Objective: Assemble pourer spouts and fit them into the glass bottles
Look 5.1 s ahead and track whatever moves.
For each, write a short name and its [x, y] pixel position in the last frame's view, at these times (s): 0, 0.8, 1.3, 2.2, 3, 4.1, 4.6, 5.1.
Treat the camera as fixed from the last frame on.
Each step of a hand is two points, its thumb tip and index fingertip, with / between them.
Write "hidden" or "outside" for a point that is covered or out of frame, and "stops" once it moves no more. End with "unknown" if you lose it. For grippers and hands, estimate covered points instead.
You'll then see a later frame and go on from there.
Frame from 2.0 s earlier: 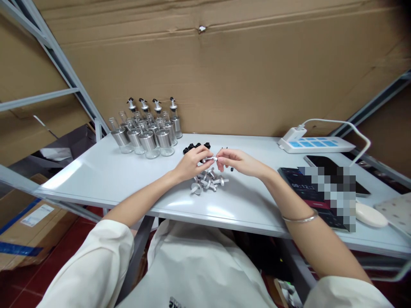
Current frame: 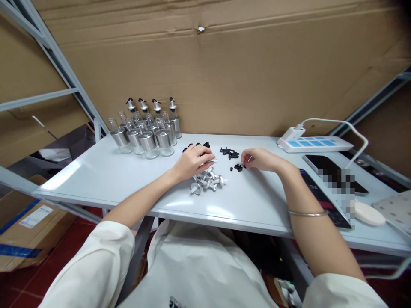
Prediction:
right hand: [251, 166]/[244, 164] [231, 168]/[229, 167] [231, 169]/[228, 165] [233, 166]/[230, 168] [243, 171]/[233, 168] [237, 172]/[231, 169] [235, 173]/[231, 172] [247, 175]/[236, 168]

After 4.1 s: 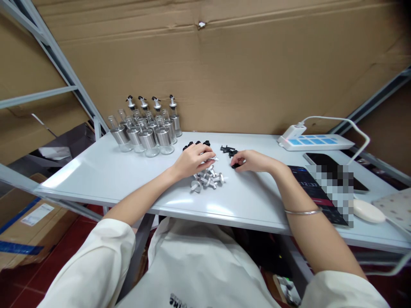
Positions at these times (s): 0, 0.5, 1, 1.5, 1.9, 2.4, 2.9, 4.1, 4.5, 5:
silver pourer spout: [213, 158] [213, 158] [213, 158] [213, 158] [211, 159] [217, 153] [211, 155] [216, 152] [220, 155] [213, 150]
left hand: [213, 161]/[213, 158] [213, 161]/[213, 158] [213, 161]/[214, 158] [213, 161]/[213, 158] [214, 165]/[216, 156] [209, 157]/[213, 150] [207, 152]/[205, 153] [211, 154]/[209, 152] [213, 159]/[211, 151] [201, 146]/[200, 153]
right hand: [237, 170]/[232, 168] [235, 171]/[231, 170] [247, 173]/[236, 166] [235, 169]/[232, 162] [211, 161]/[217, 165] [219, 151]/[225, 164] [211, 157]/[214, 164] [217, 147]/[219, 159] [218, 146]/[232, 162] [215, 152]/[216, 158]

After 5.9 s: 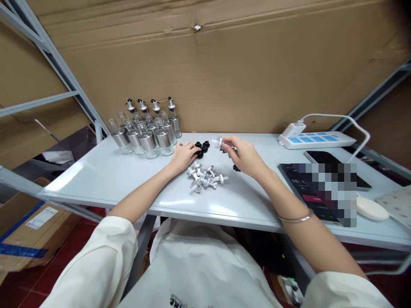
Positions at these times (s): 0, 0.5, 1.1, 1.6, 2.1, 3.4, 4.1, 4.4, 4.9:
silver pourer spout: [219, 144] [218, 158] [214, 168] hidden hidden hidden hidden hidden hidden
pile of silver spouts: [206, 177] [206, 177] [205, 177] [205, 179] [204, 181] [204, 185] stops
left hand: [197, 154]/[200, 151] [196, 151]/[203, 146] [206, 147]/[215, 160] [206, 149]/[215, 165] [209, 153]/[214, 167] [202, 212]/[199, 166] [180, 184]/[177, 149] [175, 162]/[170, 145] [175, 162]/[167, 145]
right hand: [224, 146]/[220, 145] [222, 158]/[223, 163] [216, 167]/[226, 177] [226, 190]/[216, 168] [220, 186]/[215, 177] [202, 201]/[211, 165] [195, 162]/[199, 131] [178, 117]/[174, 107] [174, 116]/[168, 110]

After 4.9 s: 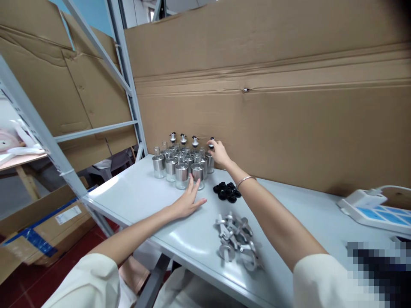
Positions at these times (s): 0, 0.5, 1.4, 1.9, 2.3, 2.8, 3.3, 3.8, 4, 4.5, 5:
steel-sleeved glass bottle: [211, 161] [220, 158] [196, 176] stops
steel-sleeved glass bottle: [196, 156] [196, 156] [196, 156] [194, 154] [194, 146] [179, 153] [184, 168] [184, 173] stops
steel-sleeved glass bottle: [184, 152] [184, 152] [184, 152] [184, 152] [184, 152] [184, 152] [184, 152] [184, 152] [184, 152] [183, 152] [183, 133]
silver pourer spout with black stopper: [212, 144] [226, 128] [196, 157] stops
left hand: [205, 200]/[199, 179] [209, 196]/[201, 175] [181, 184]/[181, 173] [180, 185]/[184, 175] [181, 186]/[185, 176] [182, 185]/[183, 177] [184, 185]/[178, 171] [183, 181]/[177, 169] [173, 172]/[172, 163] stops
right hand: [210, 152]/[206, 145] [223, 137]/[223, 130] [200, 154]/[203, 151] [192, 143]/[192, 137] [193, 135]/[197, 126] [180, 132]/[182, 120] [181, 153]/[180, 144] [178, 139]/[183, 142] [188, 138]/[189, 135] [182, 144]/[182, 137] [183, 121]/[184, 111]

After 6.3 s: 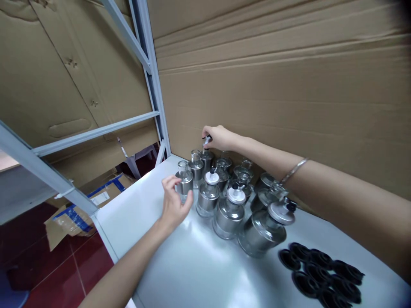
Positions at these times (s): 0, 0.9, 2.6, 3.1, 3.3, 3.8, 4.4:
steel-sleeved glass bottle: [262, 233] [262, 233] hidden [261, 229] [254, 223] [263, 224] [260, 232]
steel-sleeved glass bottle: [229, 216] [229, 216] [229, 216] [229, 216] [224, 206] [226, 215] [226, 215]
steel-sleeved glass bottle: [206, 160] [161, 169] hidden [183, 184] [182, 184] [183, 184] [185, 187]
silver pourer spout with black stopper: [282, 212] [282, 212] hidden [266, 204] [259, 203] [269, 202] [267, 198]
left hand: [190, 193]/[184, 182] [173, 183]/[152, 166] unknown
right hand: [206, 146]/[202, 140] [166, 132]/[173, 125] unknown

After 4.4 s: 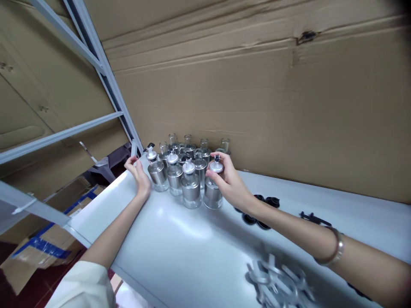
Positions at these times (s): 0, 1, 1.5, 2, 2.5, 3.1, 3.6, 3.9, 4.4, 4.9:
steel-sleeved glass bottle: [214, 190] [212, 199] [216, 202] [222, 207] stops
silver pourer spout with black stopper: [216, 165] [220, 162] [251, 182] [289, 233] [297, 254] [306, 271] [308, 284] [277, 241] [278, 240] [282, 241]
black plastic spout lever: [217, 158] [224, 152] [260, 169] [311, 233] [329, 269] [345, 290] [350, 283] [350, 248] [338, 238] [327, 231]
left hand: [140, 161]/[137, 158] [200, 195]/[203, 193] [259, 232]/[251, 211] [319, 260]/[300, 251] outside/[306, 269] outside/[315, 291] outside [306, 278]/[291, 254] [301, 273]/[290, 254] [301, 268]/[299, 251]
right hand: [208, 170]/[210, 155] [211, 166]/[215, 156] [244, 194]/[257, 184] [316, 267]/[310, 256] [328, 302]/[332, 260] outside/[320, 272] outside/[364, 294] [361, 239]/[371, 262] [365, 246]/[340, 223] [340, 237]/[324, 218]

